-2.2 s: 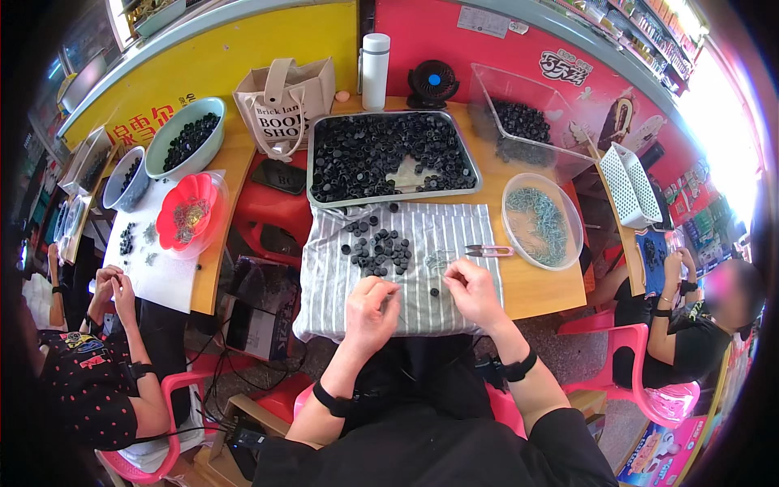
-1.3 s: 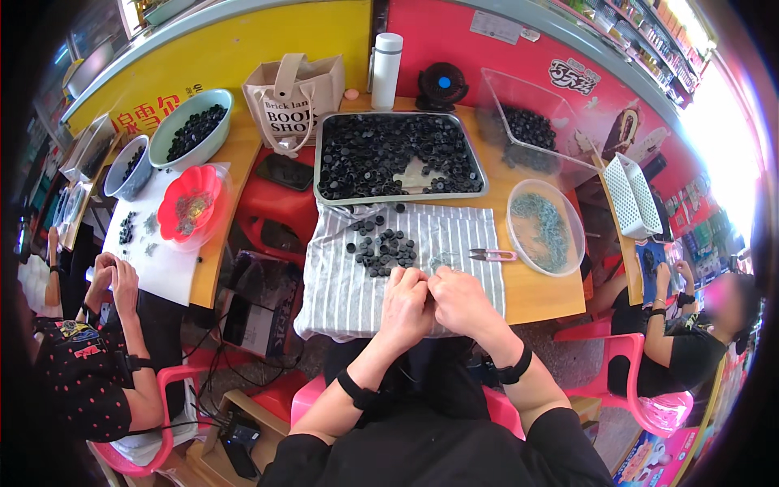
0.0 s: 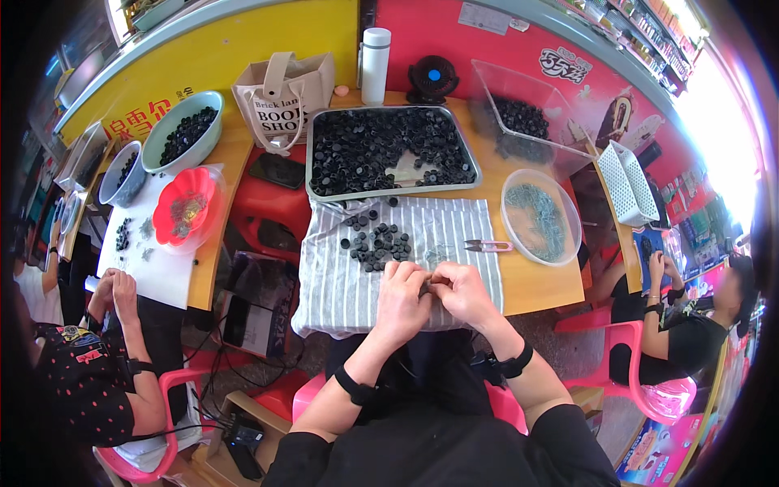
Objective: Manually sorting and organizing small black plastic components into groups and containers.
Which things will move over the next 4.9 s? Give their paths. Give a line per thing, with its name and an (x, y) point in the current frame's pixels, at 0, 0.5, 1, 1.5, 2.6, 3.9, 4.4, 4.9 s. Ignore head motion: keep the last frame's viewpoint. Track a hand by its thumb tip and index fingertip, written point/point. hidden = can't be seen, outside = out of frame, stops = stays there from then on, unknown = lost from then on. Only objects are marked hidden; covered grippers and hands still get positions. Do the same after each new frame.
small black plastic insert: hidden (433, 286) (449, 299) (445, 293) (448, 288) (443, 289) (447, 289) (441, 312)
left hand: (425, 293)/(429, 277) (434, 296)/(438, 273) (440, 300)/(439, 282) (426, 297)/(425, 278) (362, 275)/(366, 265) (408, 294)/(414, 284) (404, 315)/(418, 304) (412, 306)/(421, 291)
right hand: (433, 286)/(434, 283) (449, 304)/(454, 297) (445, 303)/(449, 293) (445, 298)/(447, 289) (444, 295)/(447, 288) (442, 297)/(445, 290) (444, 296)/(447, 289) (442, 320)/(446, 310)

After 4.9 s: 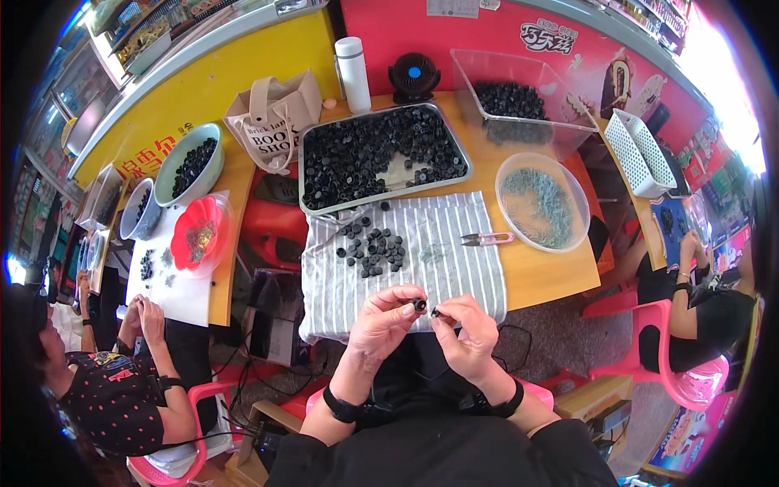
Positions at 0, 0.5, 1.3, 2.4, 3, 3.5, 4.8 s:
left hand: (406, 308)/(415, 292) (408, 313)/(415, 295) (409, 311)/(415, 299) (414, 318)/(416, 310) (415, 318)/(421, 311) (410, 315)/(415, 311) (383, 289)/(385, 284)
right hand: (437, 320)/(439, 310) (430, 316)/(429, 305) (426, 320)/(432, 311) (425, 323)/(431, 317) (421, 324)/(430, 313) (426, 318)/(428, 313) (472, 270)/(466, 264)

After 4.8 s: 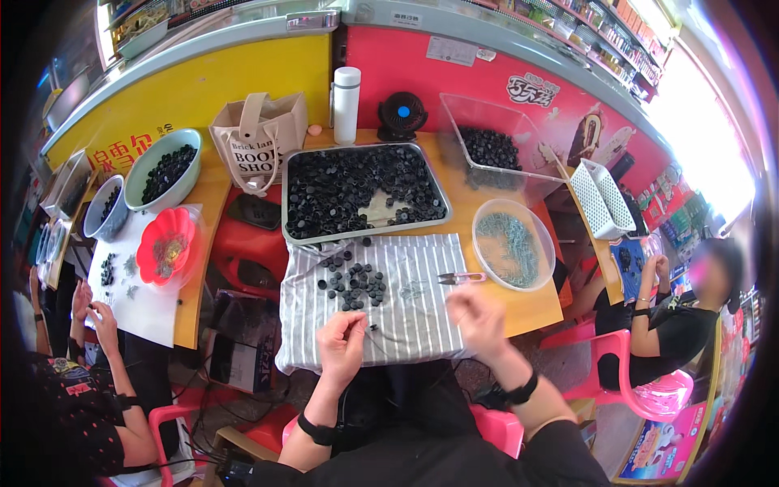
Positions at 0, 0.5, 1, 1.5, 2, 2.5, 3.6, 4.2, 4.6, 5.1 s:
round black plastic cap: hidden hidden hidden (376, 290) (389, 343) (385, 344) (367, 328) stops
left hand: (361, 320)/(363, 316) (362, 320)/(364, 315) (367, 320)/(368, 314) (363, 318)/(364, 313) (378, 343)/(385, 331) (377, 342)/(383, 335) (360, 333)/(362, 321) stops
right hand: (452, 305)/(448, 300) (415, 259)/(409, 250) (369, 284)/(362, 283) (375, 294)/(373, 287) (391, 347)/(390, 339) (405, 338)/(412, 331) (422, 302)/(418, 300) (422, 313)/(421, 310) (420, 314)/(421, 314) (419, 325)/(414, 319)

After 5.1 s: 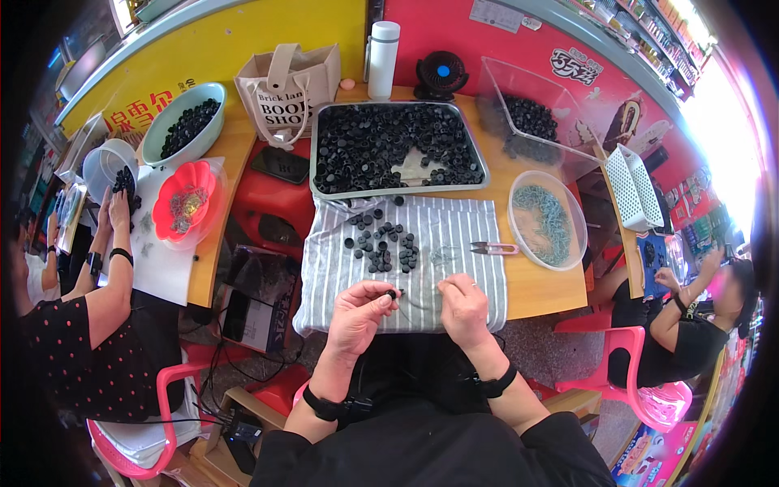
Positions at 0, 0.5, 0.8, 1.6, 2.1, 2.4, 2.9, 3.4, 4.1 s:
round black plastic cap: (392, 295) (391, 293) (395, 294) (418, 308) (421, 311) (422, 311) (424, 313) (423, 315) (422, 320)
small black plastic insert: (451, 287) (458, 286) (452, 293) (435, 311) (428, 315) hidden hidden hidden hidden
left hand: (385, 299)/(388, 286) (384, 300)/(387, 287) (388, 302)/(390, 286) (406, 312)/(414, 295) (409, 317)/(417, 300) (410, 318)/(419, 302) (409, 316)/(418, 299) (410, 318)/(419, 304) (411, 322)/(420, 310)
right hand: (446, 295)/(441, 287) (456, 296)/(449, 285) (458, 299)/(461, 285) (435, 322)/(438, 311) (428, 319)/(431, 311) (427, 319)/(430, 310) (429, 321)/(435, 315) (424, 325)/(429, 320) (420, 325)/(430, 319)

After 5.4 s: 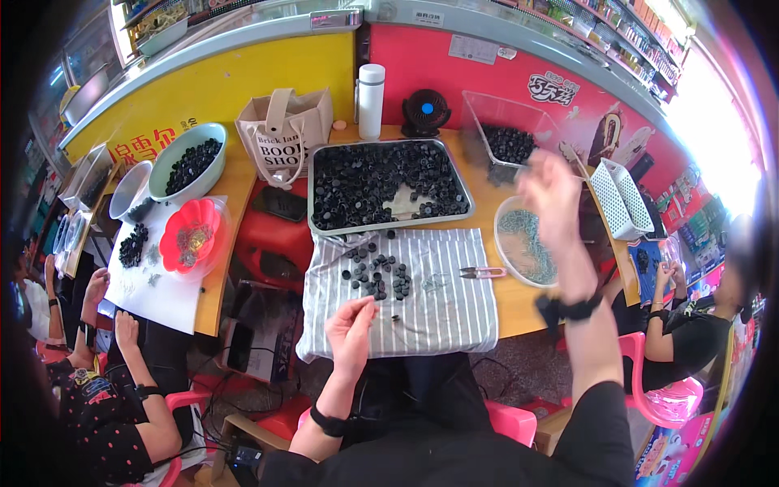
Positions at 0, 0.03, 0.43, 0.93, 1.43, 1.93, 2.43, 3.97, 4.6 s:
small black plastic insert: (396, 318) (396, 318) (396, 318) (396, 318) (396, 318) (396, 318) (396, 318) (421, 332) (425, 334)
left hand: (373, 307)/(375, 298) (372, 304)/(375, 296) (364, 301)/(367, 293) (366, 303)/(369, 293) (364, 303)/(368, 297) (367, 302)/(369, 295) (388, 322)/(387, 308) (422, 338)/(420, 328) (427, 340)/(424, 330)
right hand: (523, 178)/(528, 158) (530, 165)/(537, 148) (414, 286)/(410, 277) (391, 278)/(386, 277) (435, 322)/(431, 309) (450, 276)/(446, 273) (447, 316)/(444, 311) (429, 330)/(429, 330) (430, 331)/(433, 329)

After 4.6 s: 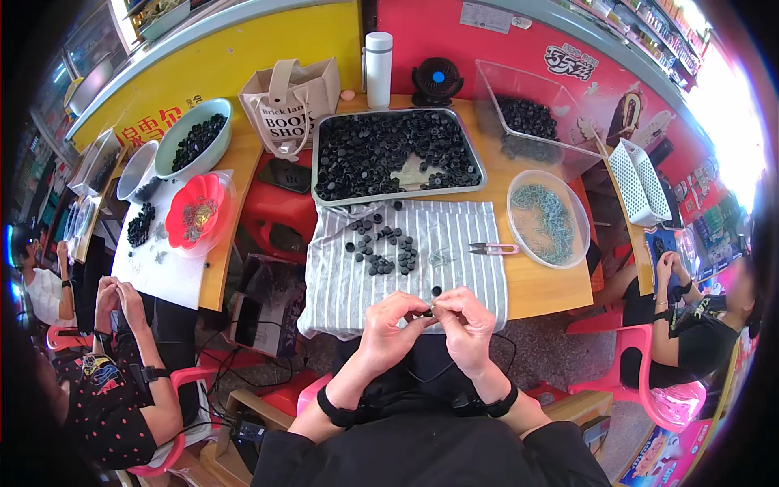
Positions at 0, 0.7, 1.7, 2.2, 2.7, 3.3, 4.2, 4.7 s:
small black plastic insert: (427, 313) (434, 314) (476, 291) (472, 291) (472, 291) (452, 311) hidden hidden
round black plastic cap: (436, 291) (436, 291) (436, 291) (436, 291) (436, 296) (436, 302) (438, 309) (439, 313)
left hand: (430, 319)/(427, 309) (434, 323)/(431, 309) (432, 315)/(428, 306) (417, 300)/(419, 282) (441, 318)/(450, 298) (423, 306)/(430, 292) (427, 315)/(432, 301) (427, 317)/(434, 305)
right hand: (433, 310)/(436, 308) (445, 306)/(429, 306) (481, 295)/(481, 287) (478, 294)/(477, 286) (477, 293)/(476, 286) (449, 319)/(453, 311) (440, 319)/(447, 310) (436, 322)/(446, 317)

